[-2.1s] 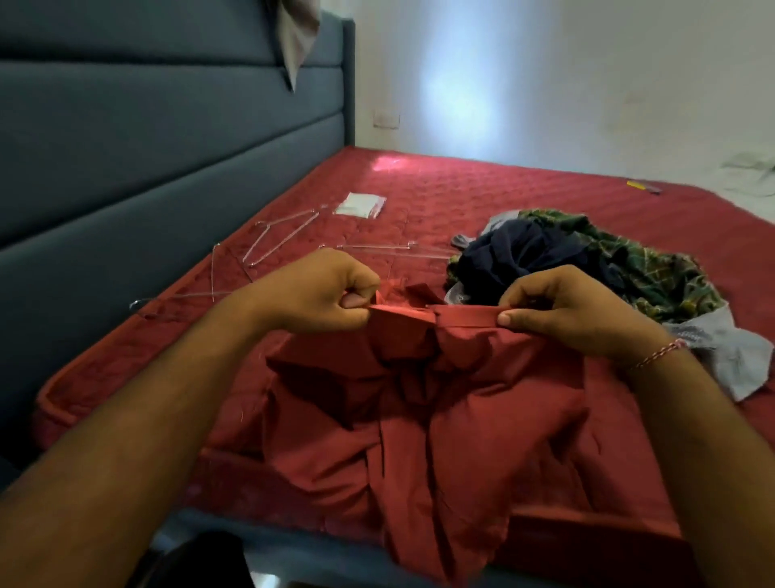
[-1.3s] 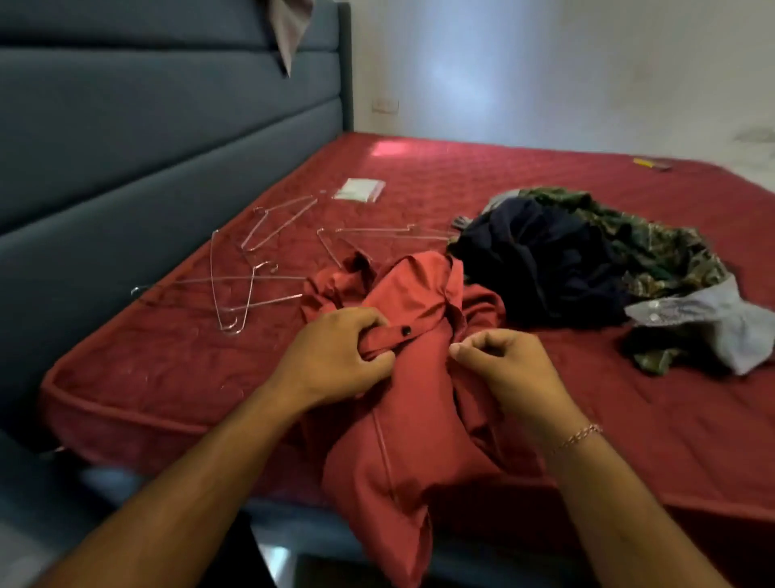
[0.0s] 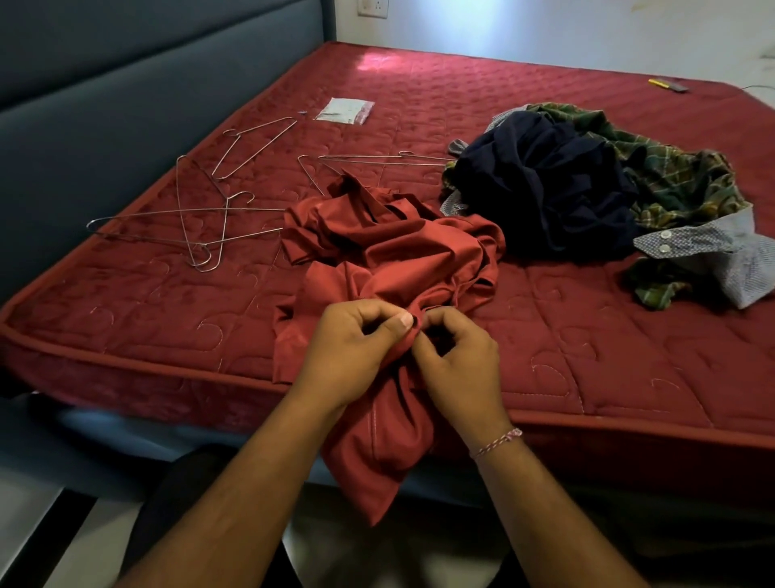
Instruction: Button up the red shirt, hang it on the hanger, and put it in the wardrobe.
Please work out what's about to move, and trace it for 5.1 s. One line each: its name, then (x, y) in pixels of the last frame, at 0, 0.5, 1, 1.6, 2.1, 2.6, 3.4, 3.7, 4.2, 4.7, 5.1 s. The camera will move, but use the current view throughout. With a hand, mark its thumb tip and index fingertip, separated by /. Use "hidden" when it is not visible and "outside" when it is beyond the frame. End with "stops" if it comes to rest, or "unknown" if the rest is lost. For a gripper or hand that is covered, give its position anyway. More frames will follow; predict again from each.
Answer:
red shirt: (387, 297) (391, 293) (388, 294) (391, 298) (389, 300) (391, 305) (385, 314) (387, 310) (385, 315) stops
left hand: (405, 318)/(415, 321) (417, 321)/(412, 330) (413, 325)/(413, 333) (411, 335)/(415, 345) (412, 338)/(417, 347) (362, 347)/(370, 338) (393, 375)/(391, 369) (407, 403)/(412, 391) (412, 425)/(401, 431) (397, 407)/(389, 416) (407, 414)/(394, 423)
right hand: (412, 330)/(414, 326) (426, 333)/(429, 333) (449, 344)/(429, 335) (418, 348)/(421, 334) (426, 342)/(424, 337) (443, 358)/(437, 366) (452, 405)/(449, 382) (433, 435)/(433, 396) (433, 416)/(437, 403) (427, 432)/(442, 397) (414, 428)/(436, 386)

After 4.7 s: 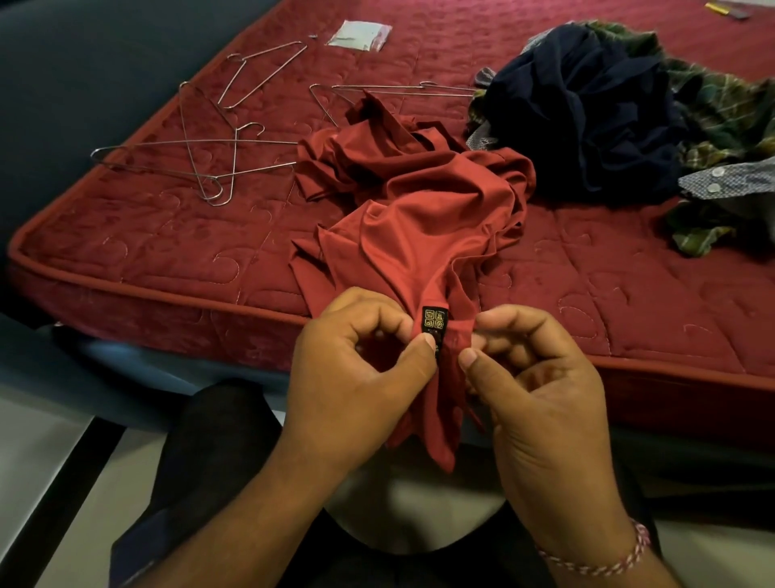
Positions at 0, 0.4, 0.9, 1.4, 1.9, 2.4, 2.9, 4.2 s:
red shirt: (415, 240) (417, 239) (418, 239) (417, 241) (414, 240) (412, 242) (410, 244) (376, 290)
left hand: (430, 333)/(420, 342) (438, 342)/(424, 351) (442, 344)/(436, 353) (440, 345)/(433, 355) (436, 340)/(437, 354) (427, 327)/(436, 345) (428, 339)/(431, 360) (372, 256)/(370, 261)
right hand: (461, 358)/(478, 323) (446, 355)/(471, 314) (459, 353)/(481, 290) (444, 349)/(456, 290) (433, 350)/(459, 275) (442, 340)/(458, 300) (437, 353)/(437, 311) (409, 157)/(425, 159)

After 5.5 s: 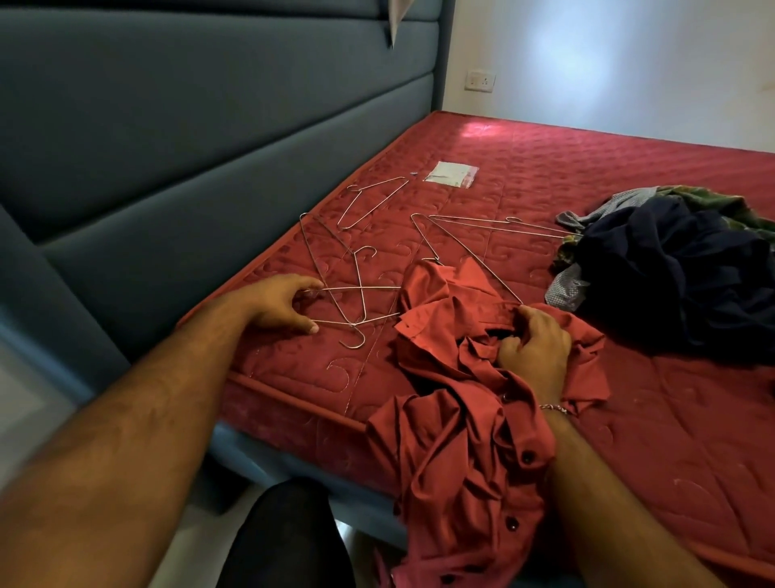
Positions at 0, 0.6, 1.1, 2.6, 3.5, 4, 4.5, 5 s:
red shirt: (472, 418) (473, 407) (484, 409) (511, 432) (506, 427) (508, 427) (509, 411) (504, 422)
wire hanger: (345, 306) (409, 268) (507, 291) (558, 309) (526, 336) (524, 331) (515, 320) (515, 320)
left hand: (314, 334)/(318, 285) (333, 278)/(346, 295) (445, 282)/(436, 309) (473, 253)/(476, 256) (490, 325)/(504, 316) (511, 331)/(507, 335) (521, 330)/(515, 343) (508, 339)/(513, 344)
right hand: (514, 341)/(518, 316) (561, 326)/(563, 279) (592, 304)/(593, 257) (613, 276)/(600, 290) (587, 353)/(603, 356) (566, 331)/(565, 328) (536, 336)/(535, 330) (523, 345)/(526, 333)

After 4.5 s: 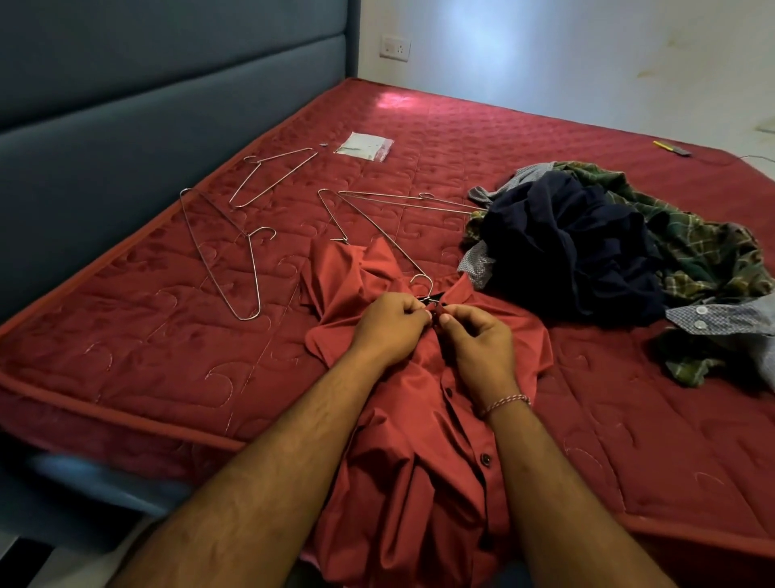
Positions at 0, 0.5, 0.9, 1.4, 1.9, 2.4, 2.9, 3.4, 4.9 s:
red shirt: (418, 400) (414, 412) (411, 415) (413, 416) (412, 419) (412, 420) (411, 424) (410, 427) (417, 419)
left hand: (428, 314)/(423, 328) (417, 324)/(420, 330) (411, 334)/(413, 347) (415, 333)/(413, 352) (416, 343)/(429, 345) (409, 336)/(419, 331) (423, 336)/(427, 321) (428, 331)/(423, 318) (414, 334)/(420, 337)
right hand: (443, 319)/(441, 313) (430, 329)/(432, 318) (424, 343)/(423, 332) (424, 341)/(425, 333) (424, 341)/(430, 343) (426, 344)/(434, 349) (436, 338)/(434, 332) (447, 334)/(447, 332) (423, 307)/(431, 302)

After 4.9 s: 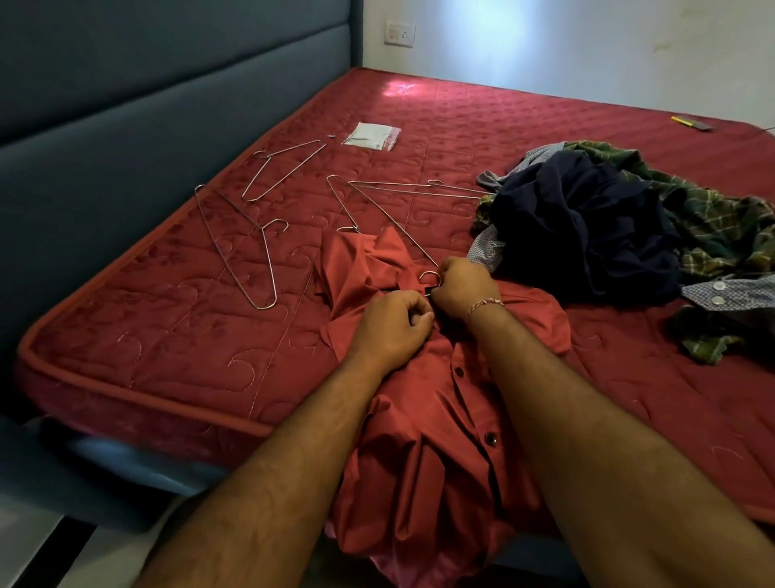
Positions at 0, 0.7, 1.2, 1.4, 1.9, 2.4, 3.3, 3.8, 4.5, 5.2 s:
red shirt: (430, 400) (431, 398) outside hidden hidden hidden hidden hidden hidden hidden
wire hanger: (431, 291) (439, 259) hidden hidden hidden hidden hidden hidden hidden hidden
left hand: (425, 317)/(431, 320) (418, 264)/(400, 256) unknown
right hand: (434, 291)/(441, 286) (443, 257)/(450, 257) unknown

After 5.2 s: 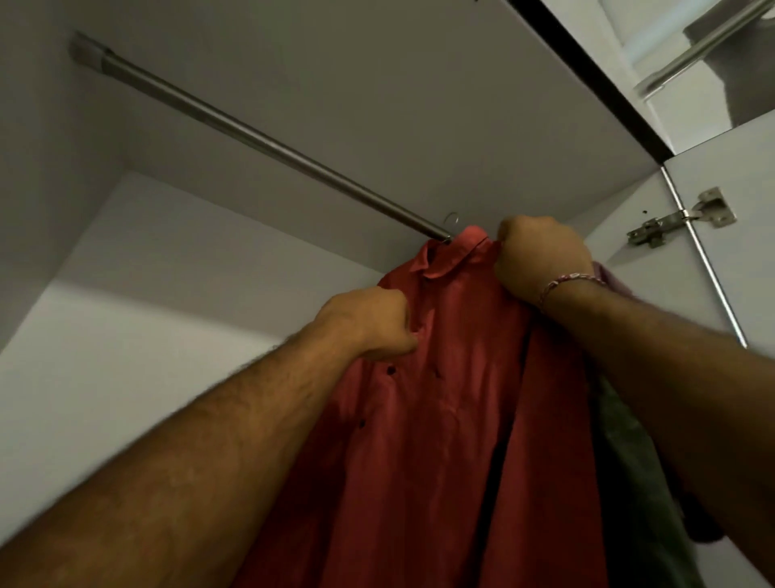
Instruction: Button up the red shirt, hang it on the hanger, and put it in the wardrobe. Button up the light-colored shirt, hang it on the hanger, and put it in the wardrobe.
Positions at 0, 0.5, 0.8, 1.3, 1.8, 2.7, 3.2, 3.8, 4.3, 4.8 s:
red shirt: (448, 424) (462, 436) (466, 464) (451, 516) hidden hidden hidden hidden hidden hidden
wire hanger: (452, 228) (442, 251) (438, 258) hidden hidden hidden hidden hidden hidden hidden
left hand: (416, 336)/(394, 339) (407, 344)/(392, 352) (427, 361)/(424, 356) (732, 511)/(763, 452) unknown
right hand: (510, 251)/(507, 252) (501, 255)/(495, 253) (504, 284)/(514, 254) (723, 575)/(704, 499) unknown

